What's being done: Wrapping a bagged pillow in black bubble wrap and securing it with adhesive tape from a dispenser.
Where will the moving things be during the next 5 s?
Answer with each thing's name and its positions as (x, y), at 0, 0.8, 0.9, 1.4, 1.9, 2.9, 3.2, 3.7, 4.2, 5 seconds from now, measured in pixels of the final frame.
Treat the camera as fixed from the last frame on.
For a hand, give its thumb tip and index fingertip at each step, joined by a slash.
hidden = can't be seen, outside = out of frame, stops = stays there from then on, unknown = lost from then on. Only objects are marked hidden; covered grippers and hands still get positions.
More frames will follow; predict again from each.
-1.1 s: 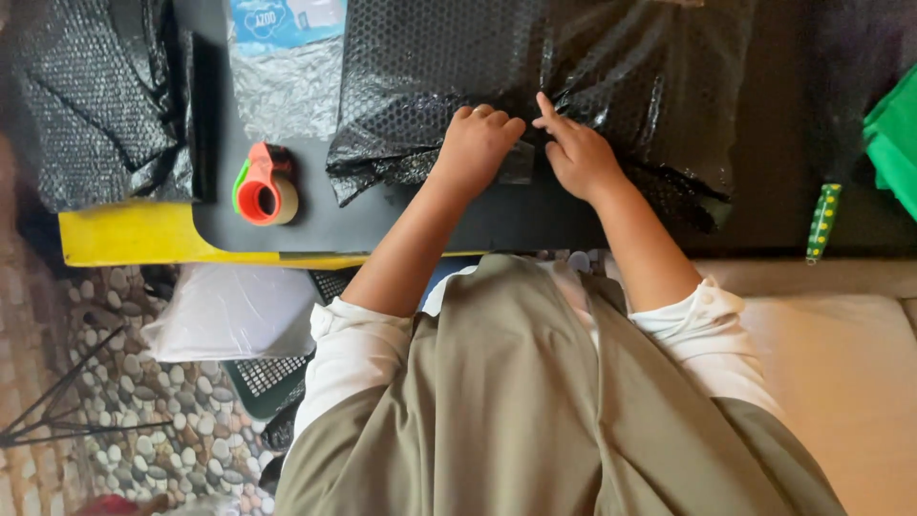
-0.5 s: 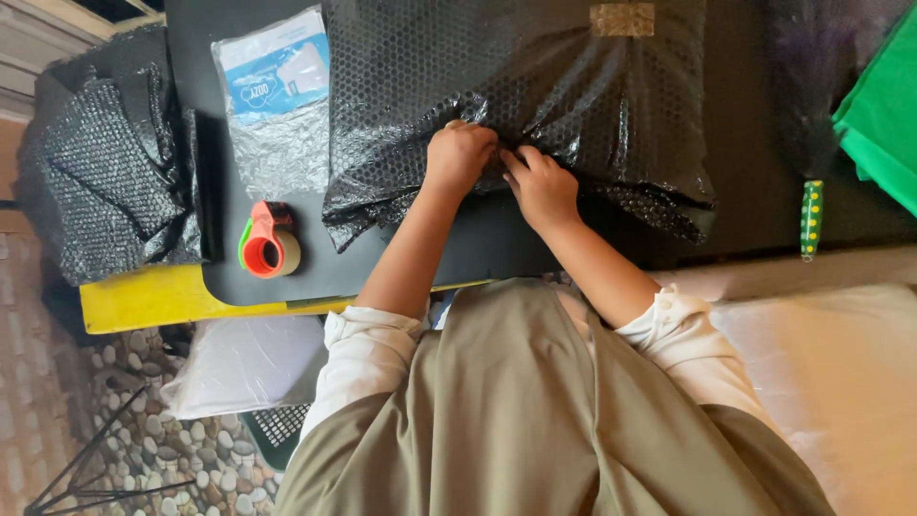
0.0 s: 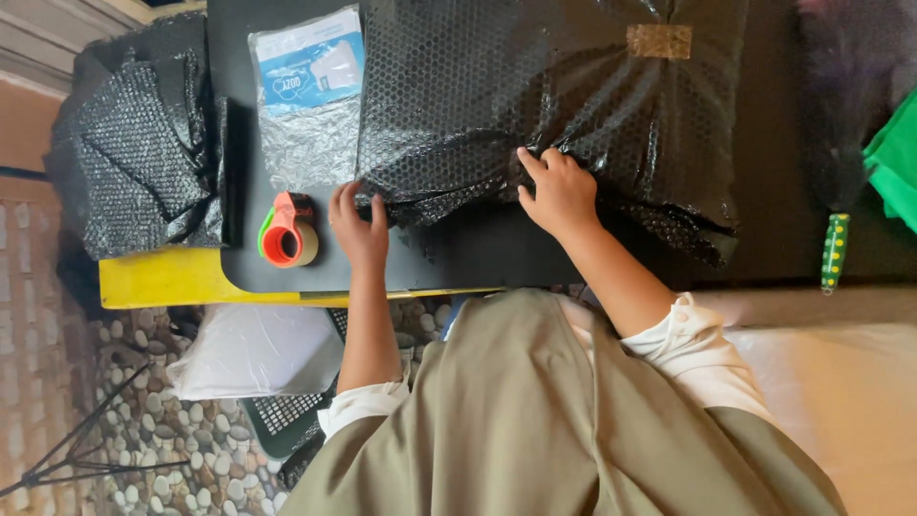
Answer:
pillow wrapped in black bubble wrap: (552, 107) (552, 116) (549, 121) (542, 138) (533, 133) (484, 151) (475, 165) (480, 175) (494, 171) (510, 156)
strip of clear adhesive tape: hidden hidden hidden hidden hidden hidden (345, 295) (353, 300) (332, 332) (376, 216)
left hand: (376, 196)/(360, 182) (393, 259)/(374, 253) (391, 259)/(370, 257) (433, 280)/(432, 240) (421, 243)/(412, 236) (367, 224)/(366, 207) (336, 283)/(328, 265) (356, 310)/(356, 314) (327, 334)/(329, 335) (377, 202)/(372, 203)
right hand: (522, 193)/(522, 158) (455, 264)/(432, 239) (448, 259)/(425, 236) (436, 266)/(443, 280) (417, 227)/(426, 235) (419, 222)/(398, 207) (422, 228)/(398, 210) (424, 234)/(400, 212) (430, 231)/(401, 212) (398, 224)/(396, 208)

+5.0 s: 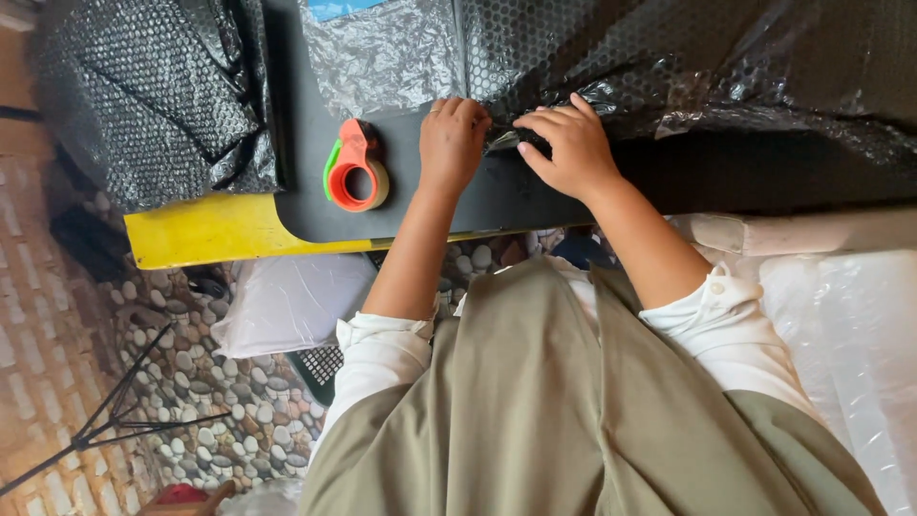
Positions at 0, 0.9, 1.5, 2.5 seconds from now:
pillow wrapped in black bubble wrap: (688, 43) (691, 54) (740, 23) outside
strip of clear adhesive tape: (496, 136) (511, 126) (559, 107) (559, 107)
left hand: (486, 119)/(480, 121) (504, 138)/(501, 109) (601, 138)/(590, 106) (848, 179)/(840, 184)
right hand: (521, 145)/(515, 125) (527, 167)/(513, 137) (746, 197)/(762, 179) (857, 176)/(858, 133)

